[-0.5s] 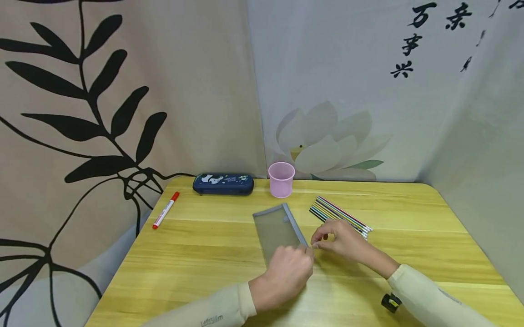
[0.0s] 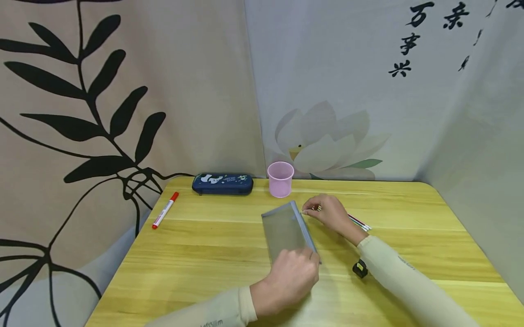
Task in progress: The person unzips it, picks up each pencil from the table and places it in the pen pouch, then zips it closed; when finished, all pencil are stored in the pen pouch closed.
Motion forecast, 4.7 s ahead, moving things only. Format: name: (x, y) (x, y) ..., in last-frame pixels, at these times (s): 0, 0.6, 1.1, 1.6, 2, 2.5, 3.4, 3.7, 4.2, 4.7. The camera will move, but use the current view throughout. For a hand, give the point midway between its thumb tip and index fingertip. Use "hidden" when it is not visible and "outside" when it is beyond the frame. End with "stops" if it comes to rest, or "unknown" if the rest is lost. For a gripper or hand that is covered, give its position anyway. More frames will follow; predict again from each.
left hand: (305, 266) (309, 266) (306, 261) (302, 258) (307, 261) (292, 231) (272, 221) (264, 219) (274, 220) (279, 216)
right hand: (298, 211) (292, 201) (290, 210) (302, 229) (298, 227) (294, 225) (295, 231) (302, 236) (301, 234) (310, 212)

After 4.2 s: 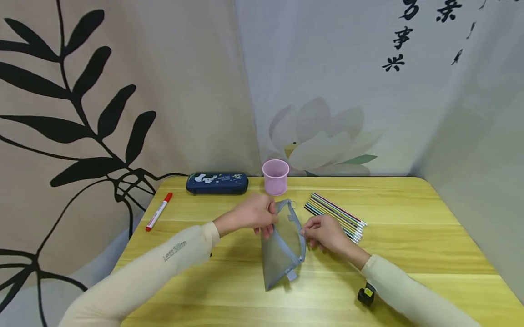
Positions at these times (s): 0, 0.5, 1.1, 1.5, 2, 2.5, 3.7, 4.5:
gray mesh zipper pen pouch: (281, 246) (278, 241) (278, 236) (276, 234) (278, 235) (277, 235) (271, 236) (270, 237)
red striped pencil: (341, 208) (341, 208) (341, 208) (341, 208) (345, 210) (346, 211) (337, 202) (301, 210)
left hand: (269, 219) (274, 214) (272, 209) (271, 208) (273, 209) (273, 208) (268, 209) (267, 210)
right hand: (297, 232) (306, 210) (329, 204) (331, 203) (331, 204) (331, 204) (325, 193) (297, 200)

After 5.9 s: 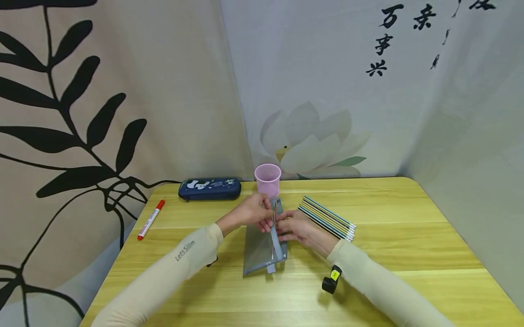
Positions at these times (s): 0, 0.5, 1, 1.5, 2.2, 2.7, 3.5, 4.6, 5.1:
teal striped pencil: (330, 212) (330, 212) (330, 212) (330, 212) (330, 212) (332, 212) (334, 211) (305, 210) (288, 219)
right hand: (271, 223) (285, 211) (315, 201) (324, 202) (325, 206) (324, 208) (324, 207) (299, 204) (285, 214)

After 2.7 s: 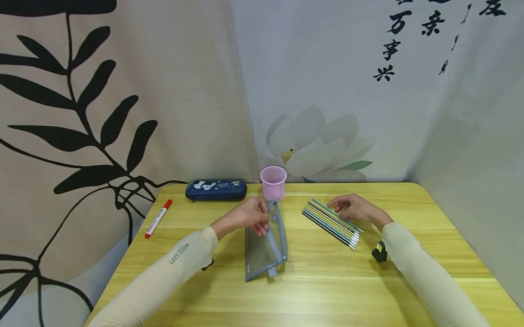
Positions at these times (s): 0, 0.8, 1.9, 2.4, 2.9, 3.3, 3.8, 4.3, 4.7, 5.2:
teal striped pencil: (337, 215) (340, 215) (310, 213) (293, 221) (285, 225) (281, 224) stops
right hand: (329, 211) (330, 211) (304, 207) (290, 216) (280, 225) (278, 227) (288, 220) (314, 207) (326, 203) (325, 209)

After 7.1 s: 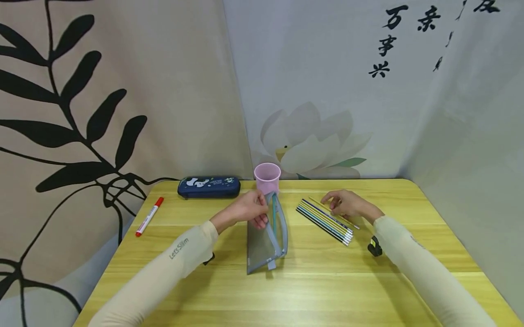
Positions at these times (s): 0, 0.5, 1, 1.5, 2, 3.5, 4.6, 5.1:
gray mesh zipper pen pouch: (267, 234) (263, 236) (263, 237) (263, 237) (263, 237) (265, 238) (260, 241) (257, 242)
yellow striped pencil: (334, 213) (332, 206) (307, 198) (290, 209) (284, 217) hidden hidden hidden
left hand: (262, 209) (259, 210) (260, 211) (261, 211) (262, 211) (262, 212) (256, 215) (255, 218)
right hand: (322, 207) (321, 199) (302, 191) (287, 203) (279, 216) (293, 209) (322, 205) (321, 205)

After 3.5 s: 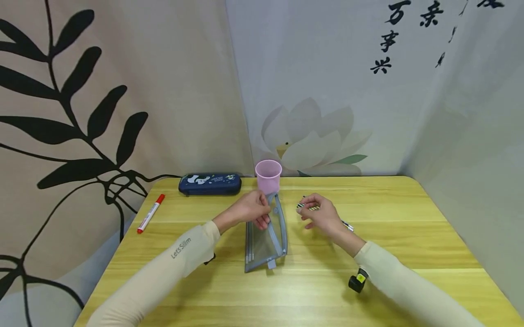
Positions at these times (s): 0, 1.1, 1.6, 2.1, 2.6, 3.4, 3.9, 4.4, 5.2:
gray mesh zipper pen pouch: (266, 234) (261, 238) (258, 239) (257, 240) (258, 240) (260, 241) (258, 243) (260, 242) (264, 240)
dark blue striped pencil: (330, 213) (330, 213) (330, 213) (330, 213) (330, 212) (335, 212) (337, 212) (340, 212) (314, 208)
right hand: (295, 206) (323, 202) (322, 202) (321, 206) (321, 206) (324, 208) (325, 207) (326, 205) (305, 199)

